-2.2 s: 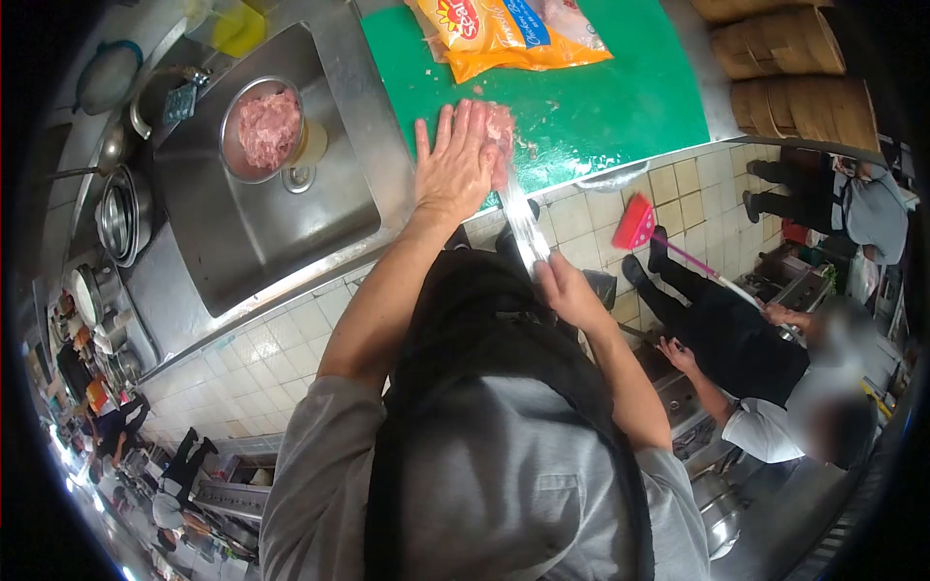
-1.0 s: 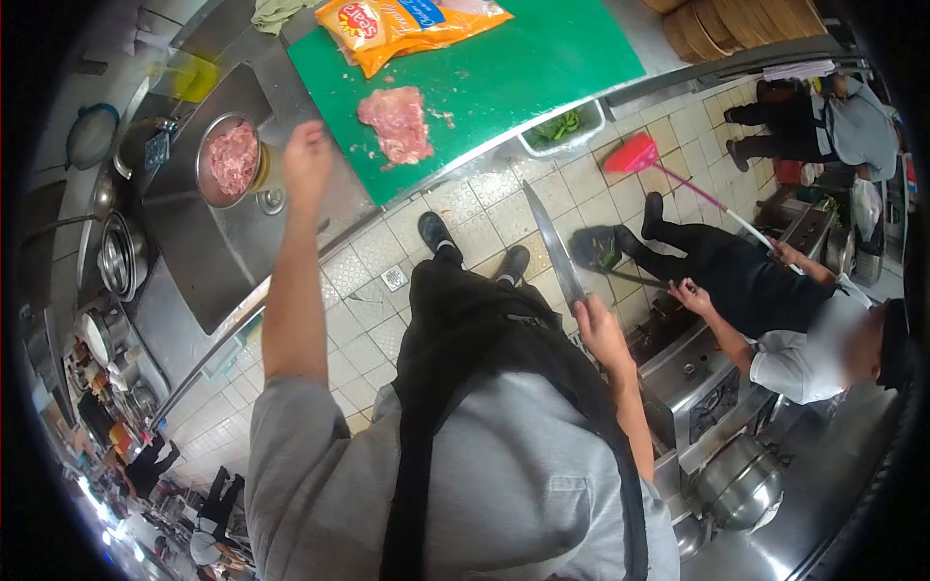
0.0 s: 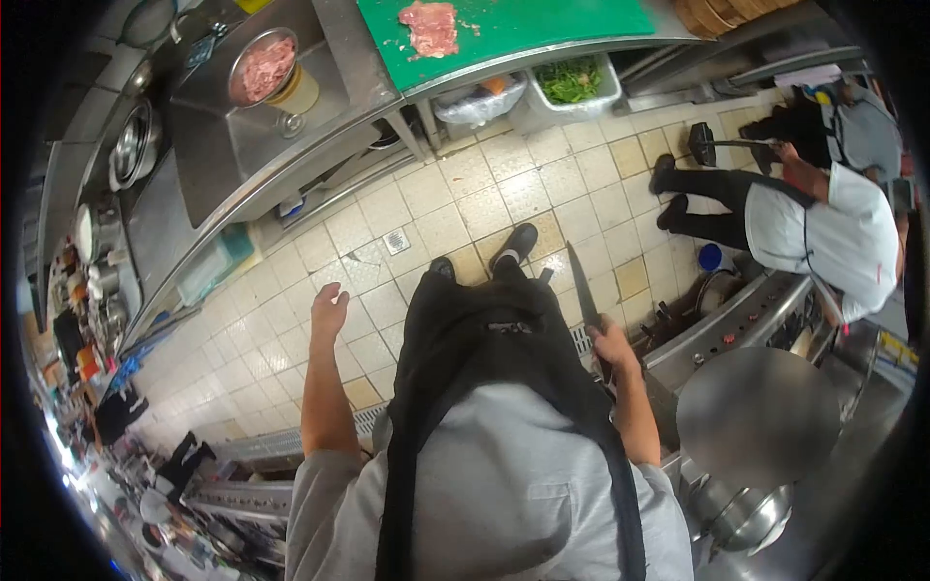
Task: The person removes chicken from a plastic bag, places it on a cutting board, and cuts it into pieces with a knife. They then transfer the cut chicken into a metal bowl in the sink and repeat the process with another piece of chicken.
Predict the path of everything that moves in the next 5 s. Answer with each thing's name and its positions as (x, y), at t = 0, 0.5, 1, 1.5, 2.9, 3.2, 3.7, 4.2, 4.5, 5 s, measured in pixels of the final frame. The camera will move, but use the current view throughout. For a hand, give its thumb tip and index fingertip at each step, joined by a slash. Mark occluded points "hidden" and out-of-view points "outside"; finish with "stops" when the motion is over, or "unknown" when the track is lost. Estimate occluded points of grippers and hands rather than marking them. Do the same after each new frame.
long kitchen knife: (584, 293) (538, 313) (558, 342) (563, 327) (567, 346) stops
left hand: (344, 295)/(336, 286) (334, 332)/(329, 324) (357, 321)/(352, 313) (369, 336)/(363, 329) (381, 346)/(375, 340) stops
right hand: (590, 328)/(593, 329) (546, 354)/(555, 342) (561, 371)/(565, 363) (570, 360)/(574, 352) (577, 381)/(580, 373) stops

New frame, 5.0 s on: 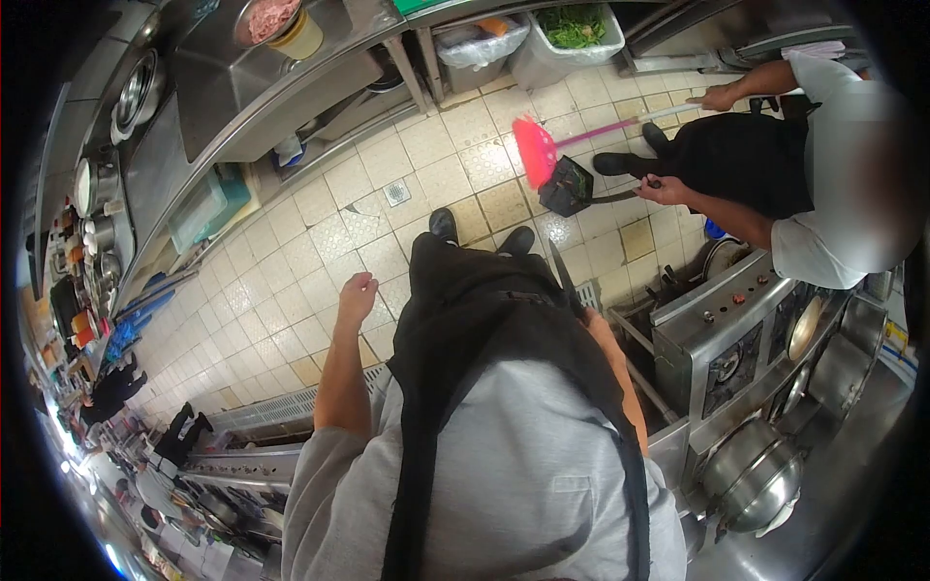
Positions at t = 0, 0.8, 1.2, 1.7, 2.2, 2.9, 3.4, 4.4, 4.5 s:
long kitchen knife: (567, 282) (559, 276) (536, 250) (489, 213) (507, 190) (561, 101) (557, 67) outside outside
left hand: (373, 282)/(367, 274) (369, 286)/(363, 281) (358, 286)/(354, 282) (332, 282)/(330, 278) (321, 239)/(320, 235) (375, 71)/(374, 66) outside outside outside
right hand: (578, 321)/(582, 313) (573, 317)/(579, 309) (559, 299)/(561, 287) (517, 272)/(524, 266) (525, 255)/(535, 257) (590, 150)/(595, 150) (574, 116)/(578, 117) (537, 3)/(540, 5) outside/(545, 1)

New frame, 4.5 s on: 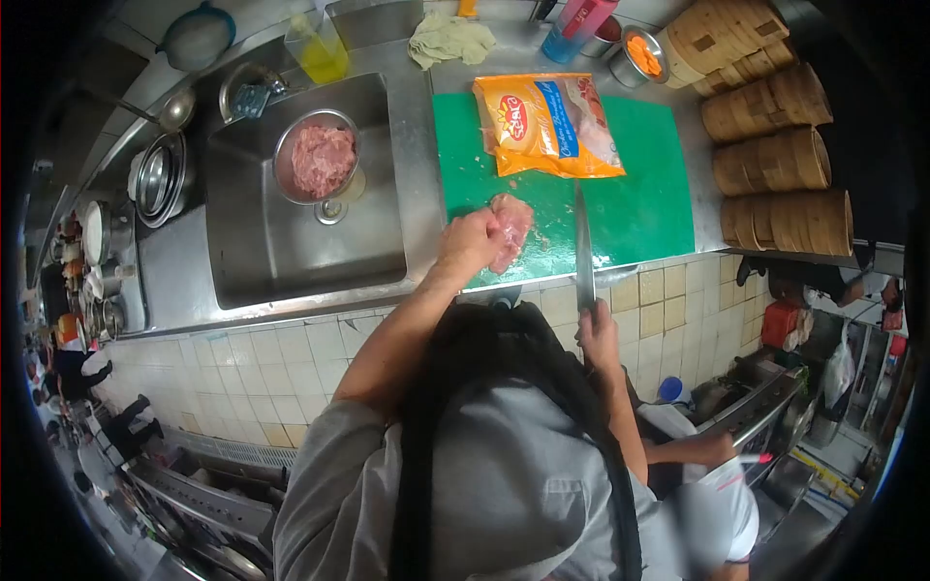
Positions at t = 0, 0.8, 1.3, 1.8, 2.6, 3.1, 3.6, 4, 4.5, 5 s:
long kitchen knife: (584, 254) (575, 257) (568, 246) (551, 254) (541, 243) (544, 242) (537, 249) (537, 250) (527, 238) (536, 259)
left hand: (501, 234)/(493, 227) (511, 209)/(516, 194) (526, 224)/(520, 195) (516, 229)/(513, 211) (509, 218)/(502, 204) (507, 219)/(501, 204) (502, 221)/(498, 208) (500, 221)/(499, 209) (498, 222)/(498, 209) (494, 214)/(489, 202)
right hand: (584, 312)/(586, 311) (597, 311)/(598, 309) (592, 301)/(593, 291) (579, 304)/(585, 300) (575, 293)/(582, 291) (575, 297)/(581, 291) (571, 305)/(577, 299) (571, 306)/(576, 300) (554, 290)/(560, 281) (567, 312)/(573, 304)

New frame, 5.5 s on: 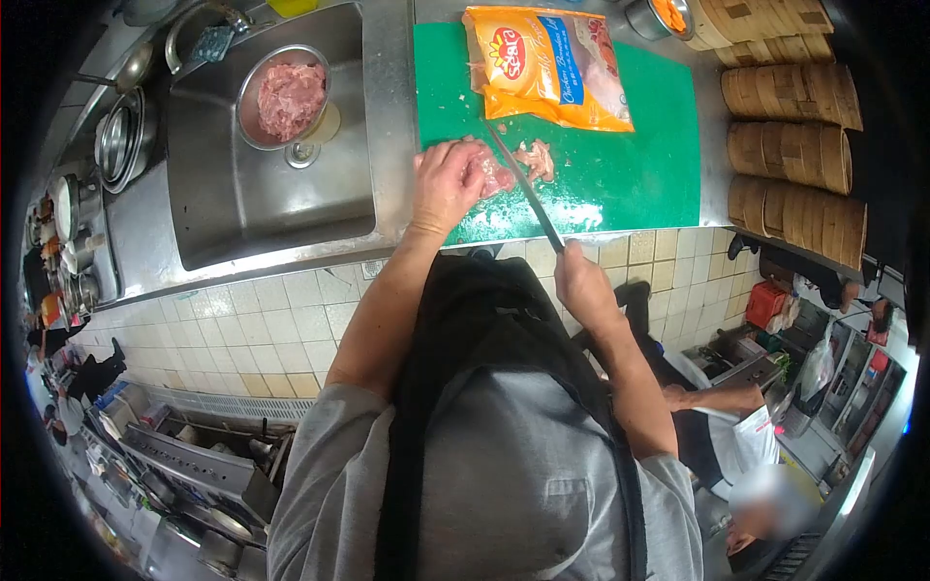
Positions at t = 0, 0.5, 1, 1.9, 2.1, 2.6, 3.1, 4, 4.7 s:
long kitchen knife: (529, 193) (521, 200) (527, 213) (553, 195) (551, 199) (549, 210) (521, 204) (494, 169) (521, 206)
left hand: (475, 165)/(476, 152) (481, 169)/(482, 156) (481, 170)/(478, 160) (478, 180)/(465, 165) (485, 177)/(477, 170) (485, 193)/(481, 160) (482, 184)/(478, 163) (482, 180)/(479, 158) (471, 187)/(469, 171)
right hand: (560, 261)/(569, 256) (557, 266)/(563, 259) (558, 277)/(564, 268) (573, 261)/(582, 258) (572, 263)/(581, 261) (572, 274)/(582, 271) (559, 264)/(567, 260) (535, 225)/(540, 219) (552, 266)/(562, 264)

